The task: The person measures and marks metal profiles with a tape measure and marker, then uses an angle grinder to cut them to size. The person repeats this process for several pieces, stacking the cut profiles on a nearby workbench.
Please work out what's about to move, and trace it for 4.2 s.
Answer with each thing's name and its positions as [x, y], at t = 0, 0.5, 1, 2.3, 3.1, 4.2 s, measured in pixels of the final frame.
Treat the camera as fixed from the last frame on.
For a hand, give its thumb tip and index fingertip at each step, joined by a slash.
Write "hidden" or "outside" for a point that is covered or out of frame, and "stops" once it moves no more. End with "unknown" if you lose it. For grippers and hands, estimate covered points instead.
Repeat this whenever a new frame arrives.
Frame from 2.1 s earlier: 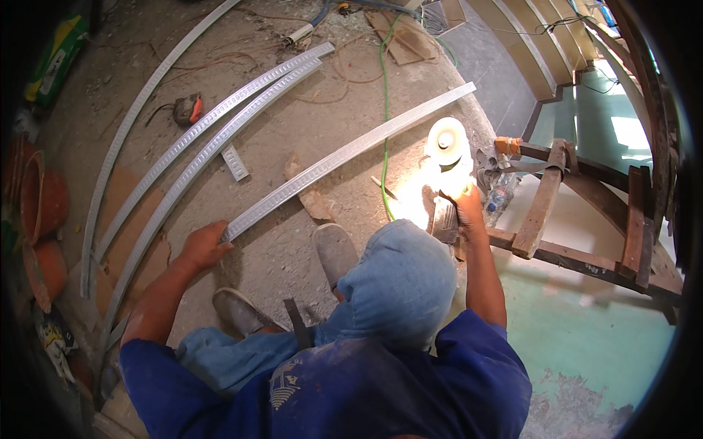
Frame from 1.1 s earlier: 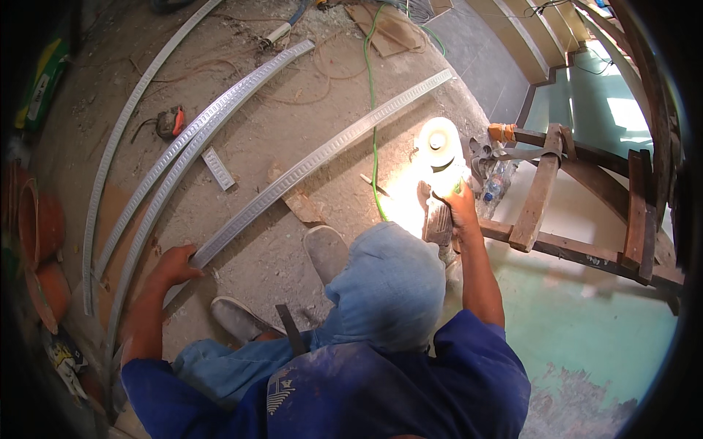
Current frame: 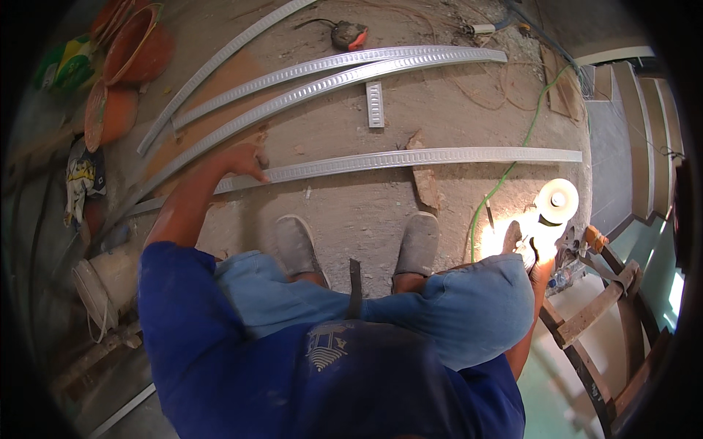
long ribbed silver metal profile: [319, 168] [319, 168] [319, 168] [386, 174] [375, 170] [383, 170]
angle grinder with green cord: [542, 230] [540, 215] [521, 202] [547, 249] [550, 244] [547, 239]
left hand: [263, 183]/[261, 166] [475, 235]/[494, 212] [482, 256]/[504, 242] [378, 193]/[378, 179] [364, 170]/[368, 155] [239, 160]/[238, 129]
right hand: [530, 236]/[530, 221] [527, 222]/[523, 206] [512, 222]/[506, 204] [547, 251]/[544, 234] [550, 248]/[547, 231] [543, 243]/[534, 228]

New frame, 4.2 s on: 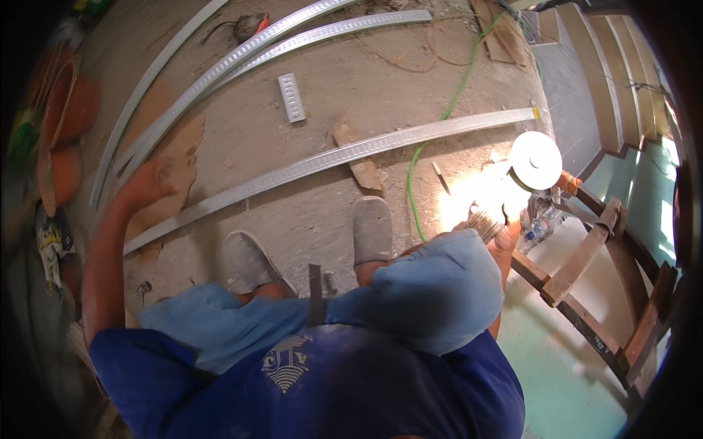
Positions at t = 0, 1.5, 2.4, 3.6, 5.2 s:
long ribbed silver metal profile: [319, 162] [324, 164] [337, 155] [292, 158] [301, 153]
angle grinder with green cord: [510, 195] [504, 197] [476, 213] [472, 206] [472, 206]
left hand: [174, 191]/[168, 160] [175, 236]/[163, 210] [190, 229]/[184, 205] [235, 196]/[226, 173] [219, 198]/[206, 177]
right hand: [506, 201]/[493, 187] [499, 216]/[488, 210] [481, 230]/[476, 228] [392, 141]/[379, 99] [418, 120]/[416, 99]

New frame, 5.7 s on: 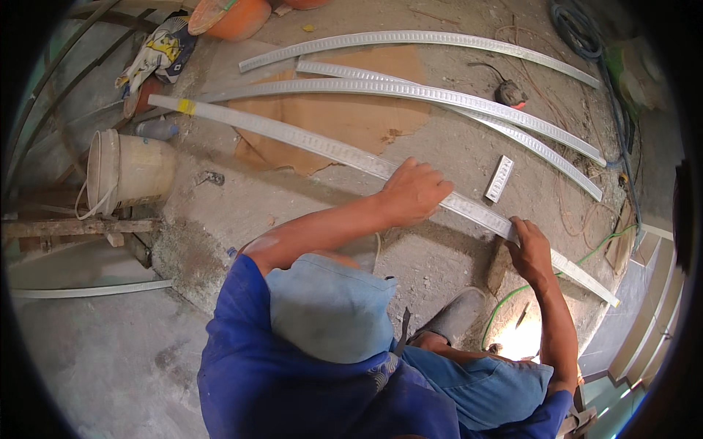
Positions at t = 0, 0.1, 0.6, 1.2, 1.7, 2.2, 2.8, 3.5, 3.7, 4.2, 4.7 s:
long ribbed silver metal profile: [393, 172] [410, 178] [441, 192] [439, 191] [449, 203] [447, 201] [438, 200] [424, 198] [420, 197] [392, 187] [393, 188]
left hand: [430, 208]/[442, 188] [421, 195]/[427, 171] [355, 163]/[352, 148] [296, 138]/[295, 121] [313, 152]/[322, 130] [356, 171]/[369, 153] [343, 172]/[354, 153] [375, 187]/[388, 164] [402, 220]/[417, 202] [387, 209]/[385, 202] [351, 173]/[354, 175]
right hand: [510, 245]/[513, 221] [516, 243]/[519, 220] [540, 241]/[542, 223] [565, 256]/[571, 250] [555, 248]/[563, 246] [565, 252]/[571, 243] [561, 256]/[567, 254] [536, 249]/[542, 240] [536, 246]/[539, 240] [534, 250]/[540, 245] [530, 251]/[538, 243]

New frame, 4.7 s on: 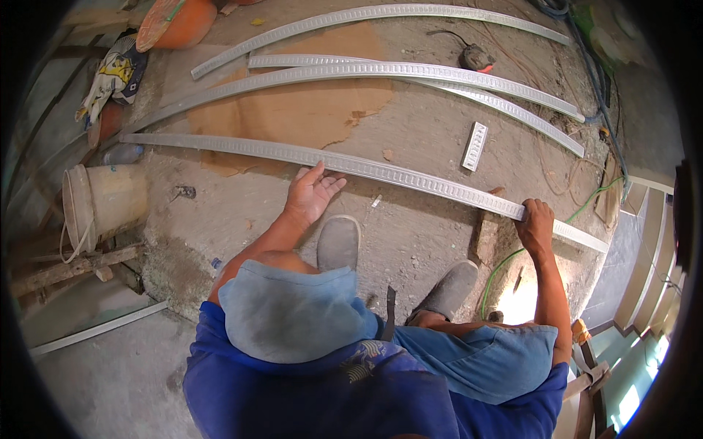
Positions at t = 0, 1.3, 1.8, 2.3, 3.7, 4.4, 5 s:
long ribbed silver metal profile: [368, 169] [396, 178] [337, 151] stops
black and white marker: [518, 279] [514, 276] [535, 244] [476, 232] [473, 231] [586, 242] [568, 211]
orange and black tape measure: [477, 59] [477, 59] [477, 59] [471, 56] [432, 223] [328, 234] [262, 214]
left hand: [320, 163]/[324, 164] [310, 160]/[323, 169] [360, 182]/[361, 188] [474, 63]/[462, 38] [454, 205]/[444, 216] [356, 231]/[349, 234] [249, 197]/[259, 197]
right hand: [517, 218]/[525, 209] [512, 279]/[514, 277] [524, 248]/[522, 248] [466, 235]/[465, 236] [460, 215]/[457, 223] [605, 220]/[600, 222] [581, 169]/[570, 169]

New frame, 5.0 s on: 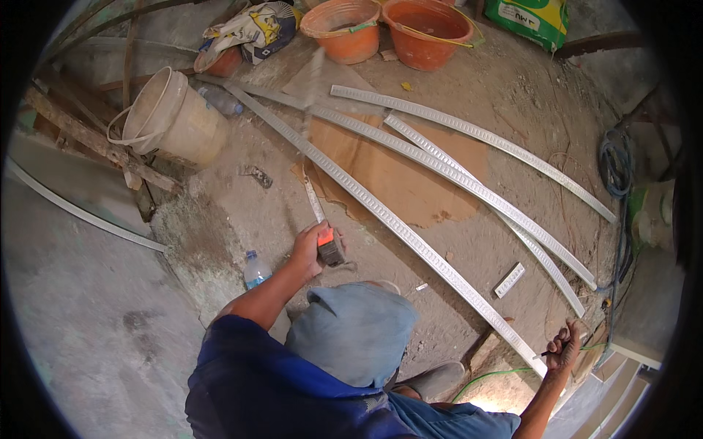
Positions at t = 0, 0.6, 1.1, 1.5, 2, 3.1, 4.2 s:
long ribbed silver metal profile: [390, 222] [390, 222] [390, 222] [386, 220] [384, 220] [403, 246] [437, 265]
black and white marker: [555, 349] [544, 349] [529, 355] [524, 352] [517, 357] [515, 357] [454, 280]
orange and black tape measure: [330, 246] [314, 179] [290, 143] [292, 144] [292, 143] [373, 198] [450, 286]
left hand: [327, 226]/[335, 231] [305, 164]/[314, 166] [282, 131]/[292, 132] [285, 131]/[298, 134] [282, 129]/[295, 131] [357, 185]/[369, 187] [441, 281]/[447, 277]
right hand: [577, 323]/[569, 320] [561, 317]/[552, 319] [538, 326]/[532, 330] [527, 327]/[522, 331] [518, 337]/[515, 342] [517, 337]/[514, 346] [440, 296]/[449, 284]

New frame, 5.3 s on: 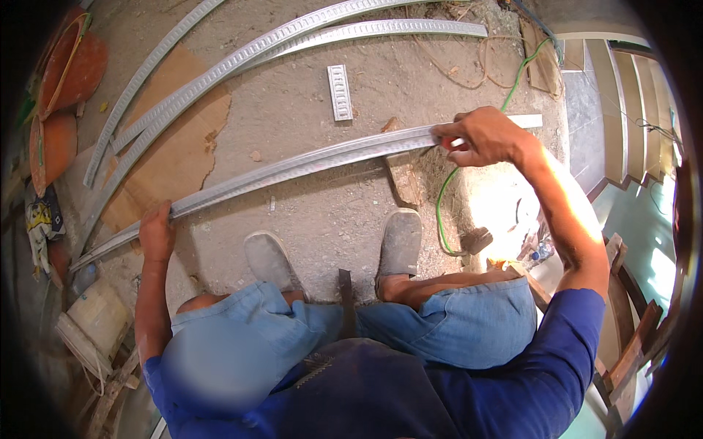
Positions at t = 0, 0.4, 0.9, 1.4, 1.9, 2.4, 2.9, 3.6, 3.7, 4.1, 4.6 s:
black and white marker: [448, 144] [448, 143] [447, 140] [453, 139] [458, 139] [483, 96] [395, 123] [373, 134] [370, 140] [363, 147] [367, 142]
orange and black tape measure: [453, 137] [452, 133] [451, 133] [452, 135] [455, 133] [468, 135] [483, 129] [470, 121] stops
left hand: [169, 223]/[169, 202] [193, 215]/[187, 179] [424, 145]/[430, 146] [437, 134]/[437, 133] [440, 128]/[444, 129] [443, 128]/[447, 129] [431, 119]/[440, 114] [443, 118]/[449, 120] [443, 119]/[450, 121] [444, 117]/[449, 118] [448, 116]/[454, 118]
right hand: [456, 156]/[441, 140] [459, 148]/[443, 132] [459, 147]/[445, 131] [460, 149]/[458, 134] [463, 146]/[460, 135] [470, 110]/[469, 87] [400, 99]/[391, 119] [368, 133]/[364, 133] [363, 142]/[359, 139] [357, 150]/[351, 146] [366, 133]/[361, 139]

